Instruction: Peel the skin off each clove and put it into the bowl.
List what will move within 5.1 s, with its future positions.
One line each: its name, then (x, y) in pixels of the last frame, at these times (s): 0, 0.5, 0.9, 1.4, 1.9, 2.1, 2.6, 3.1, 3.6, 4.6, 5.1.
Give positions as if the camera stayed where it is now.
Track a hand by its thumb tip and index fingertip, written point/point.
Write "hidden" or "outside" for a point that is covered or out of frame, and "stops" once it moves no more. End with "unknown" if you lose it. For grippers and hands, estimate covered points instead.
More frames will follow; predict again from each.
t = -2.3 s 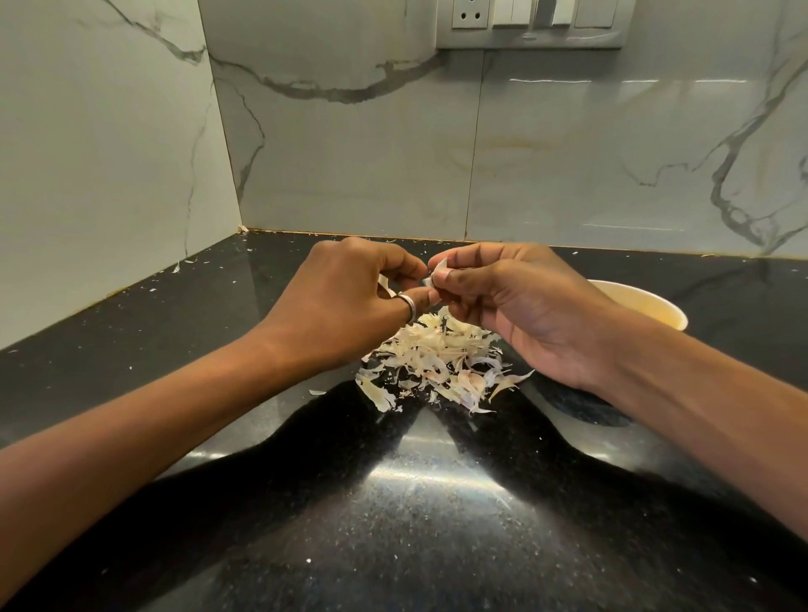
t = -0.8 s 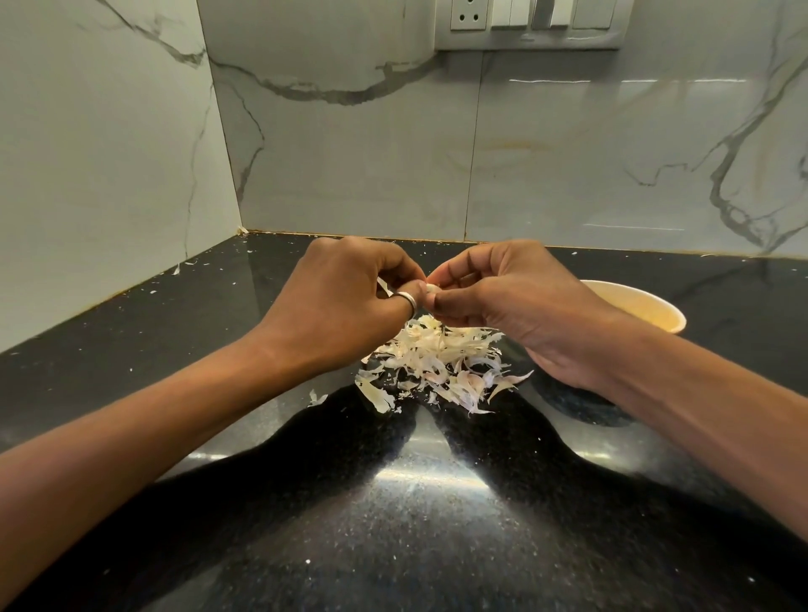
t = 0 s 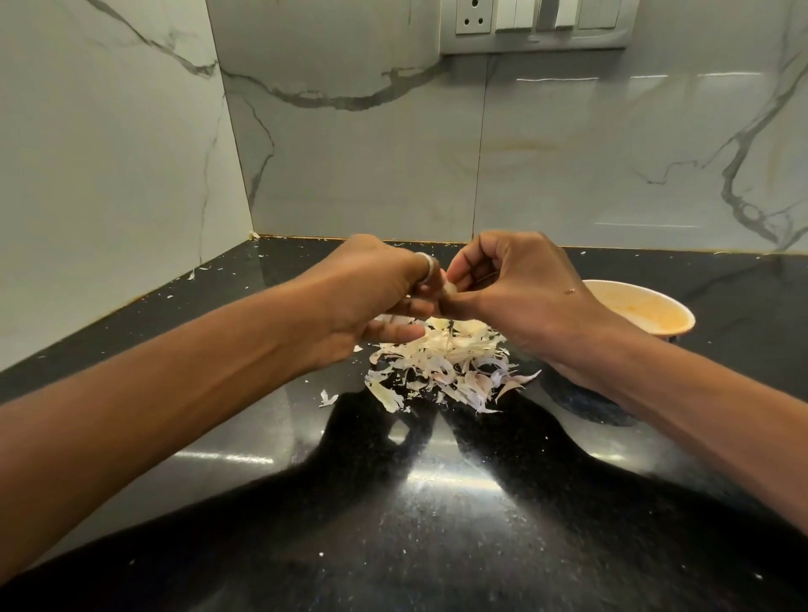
left hand: (438, 284)/(452, 289) (438, 289)/(449, 299) (427, 284)/(440, 294) (424, 287)/(436, 280) (444, 283)/(445, 296) (446, 285)/(447, 298) (442, 280)/(442, 294) (436, 288)/(441, 298) (431, 287)/(439, 300) (455, 285)/(451, 282) (446, 283)/(445, 290)
right hand: (422, 308)/(445, 285) (426, 312)/(450, 292) (431, 305)/(437, 292) (441, 296)/(436, 284) (450, 293)/(441, 278) (447, 289)/(446, 277) (449, 287)/(446, 278) (452, 296)/(447, 289) (451, 299)/(443, 285) (457, 285)/(445, 268) (451, 286)/(445, 270)

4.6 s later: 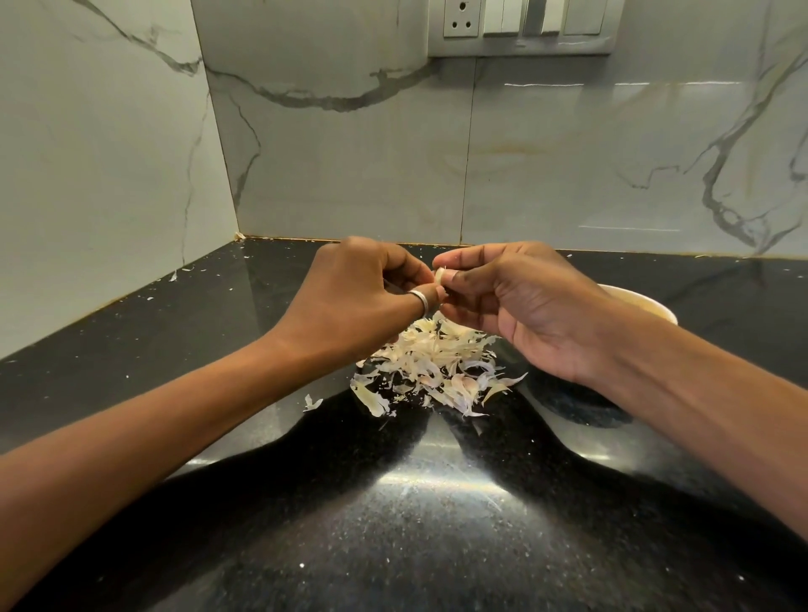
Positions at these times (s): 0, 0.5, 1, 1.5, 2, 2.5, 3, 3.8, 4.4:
garlic clove: (439, 278) (432, 283) (431, 288) (438, 285) (441, 280) (438, 284) (433, 285) (432, 285) (425, 286)
left hand: (442, 287)/(438, 284) (433, 285)/(432, 292) (412, 294)/(429, 300) (407, 279)/(414, 298) (418, 294)/(417, 284) (437, 285)/(440, 285) (431, 286)/(431, 291) (421, 286)/(429, 285) (425, 282)/(424, 281)

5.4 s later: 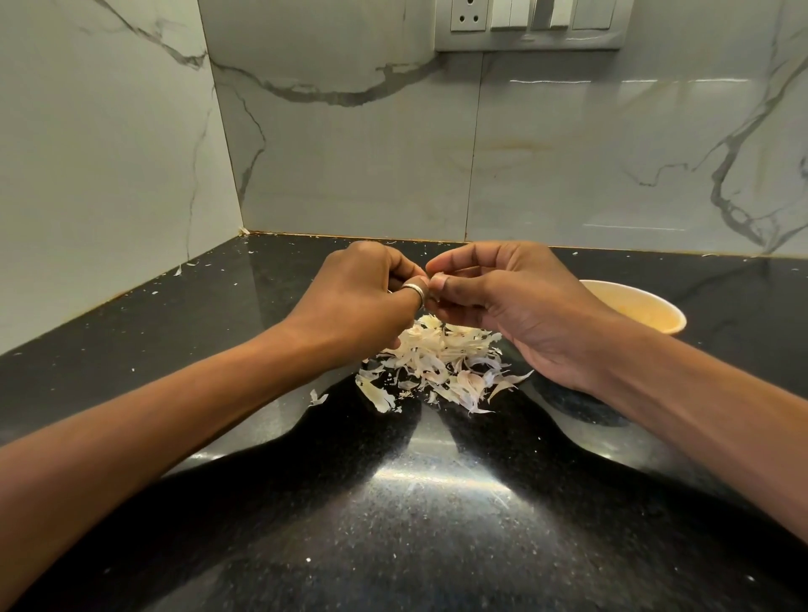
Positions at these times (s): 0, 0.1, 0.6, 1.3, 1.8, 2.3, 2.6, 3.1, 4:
garlic clove: (431, 288) (432, 288) (430, 289) (509, 250) (589, 299) hidden hidden hidden hidden
left hand: (426, 277)/(430, 289) (428, 276)/(429, 288) (431, 281)/(431, 298) (433, 282)/(440, 293) (433, 301)/(419, 304) (385, 281)/(411, 282) (384, 278)/(404, 284) (406, 332)/(430, 324) (438, 258)/(394, 219)
right hand: (438, 291)/(431, 279) (440, 289)/(432, 276) (438, 295)/(434, 279) (521, 256)/(497, 255) (591, 296)/(575, 298) (523, 252)/(512, 257) (456, 285)/(448, 281) (412, 356)/(425, 323) (417, 361)/(436, 268)

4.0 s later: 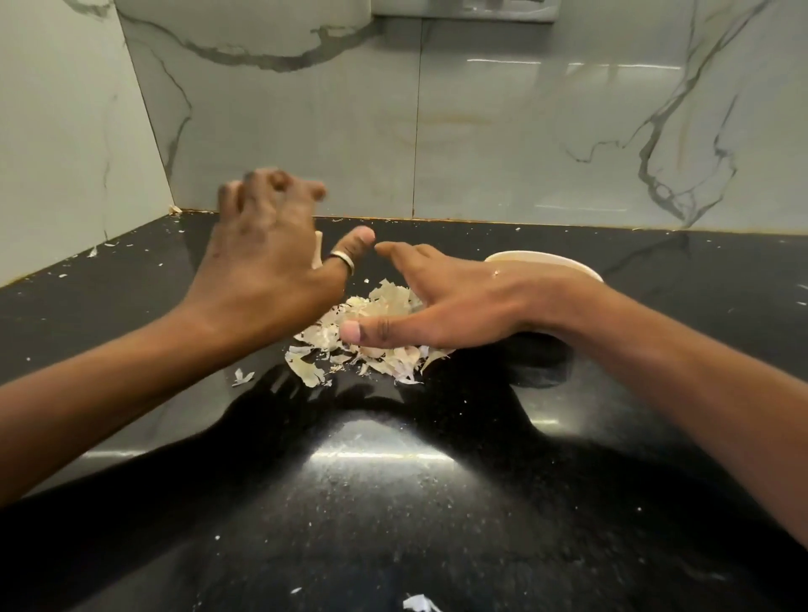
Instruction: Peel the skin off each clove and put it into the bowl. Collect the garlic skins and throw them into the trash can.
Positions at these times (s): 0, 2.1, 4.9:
pile of garlic skins: (364, 331) (344, 315) (360, 275)
right hand: (345, 333)/(372, 241) (322, 356)/(345, 259) (306, 274)/(364, 300)

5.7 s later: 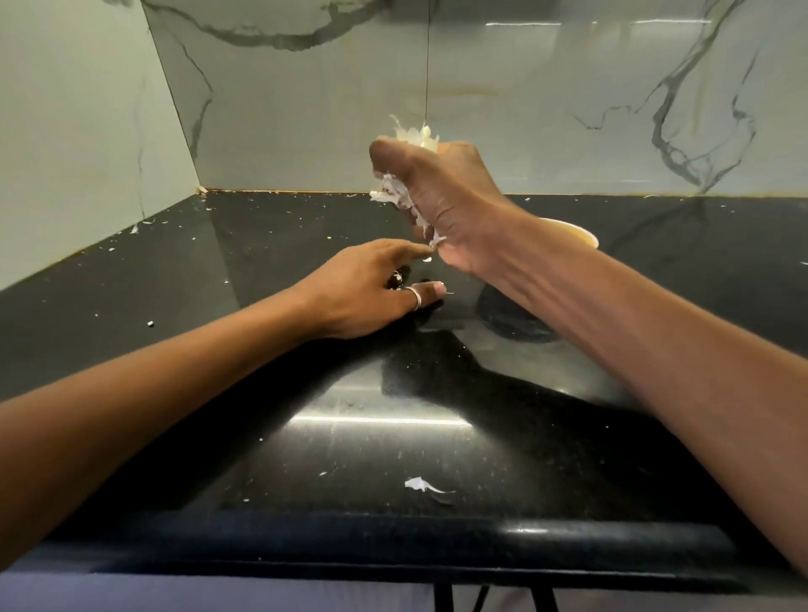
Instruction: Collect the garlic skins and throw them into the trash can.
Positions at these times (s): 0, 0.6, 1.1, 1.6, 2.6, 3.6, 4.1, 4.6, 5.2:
pile of garlic skins: (407, 170) (408, 222) (413, 242) (411, 284) outside outside outside outside outside
left hand: (447, 285)/(438, 248) (409, 266)/(376, 280) (356, 221)/(347, 247) (353, 143)/(334, 140) outside outside outside outside outside
right hand: (371, 167)/(403, 179) (366, 205)/(393, 208) (380, 204)/(396, 212) (367, 136)/(380, 145) outside outside outside outside outside

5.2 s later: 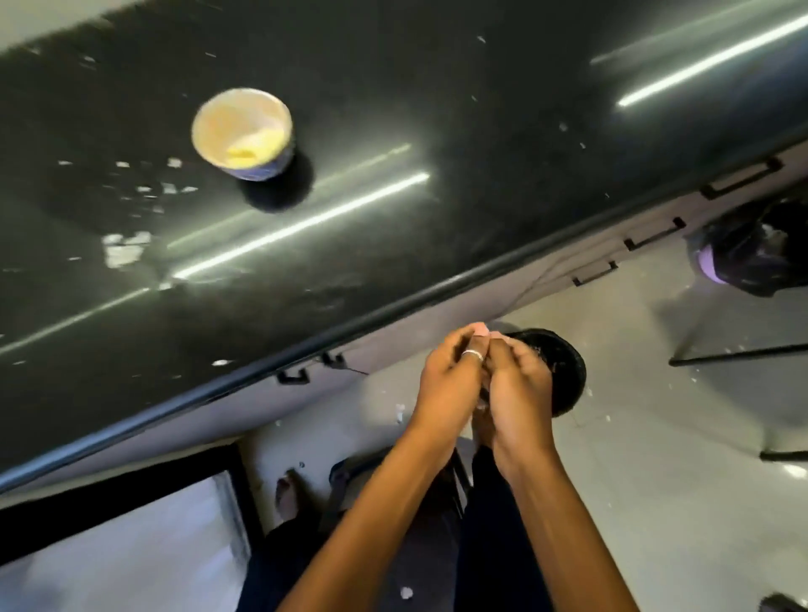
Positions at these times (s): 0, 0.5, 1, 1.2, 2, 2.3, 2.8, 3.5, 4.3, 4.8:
small garlic skin scraps: (124, 249) (124, 249) (124, 249) (124, 249) (127, 255) (107, 253) (110, 253) (95, 265) (41, 327) (34, 335)
left hand: (483, 335)/(495, 326) (109, 325)/(108, 305) (48, 240)/(39, 230) outside/(12, 230) outside/(4, 242) outside/(9, 248) outside/(5, 246) outside/(31, 241) outside outside
right hand: (489, 339)/(471, 334) (193, 306)/(213, 268) (116, 226)/(153, 162) (99, 177)/(131, 134) (131, 287)/(129, 247) (84, 255)/(90, 227) (120, 277)/(105, 269) (86, 263)/(76, 264) (58, 285)/(85, 228) (101, 275)/(85, 259)

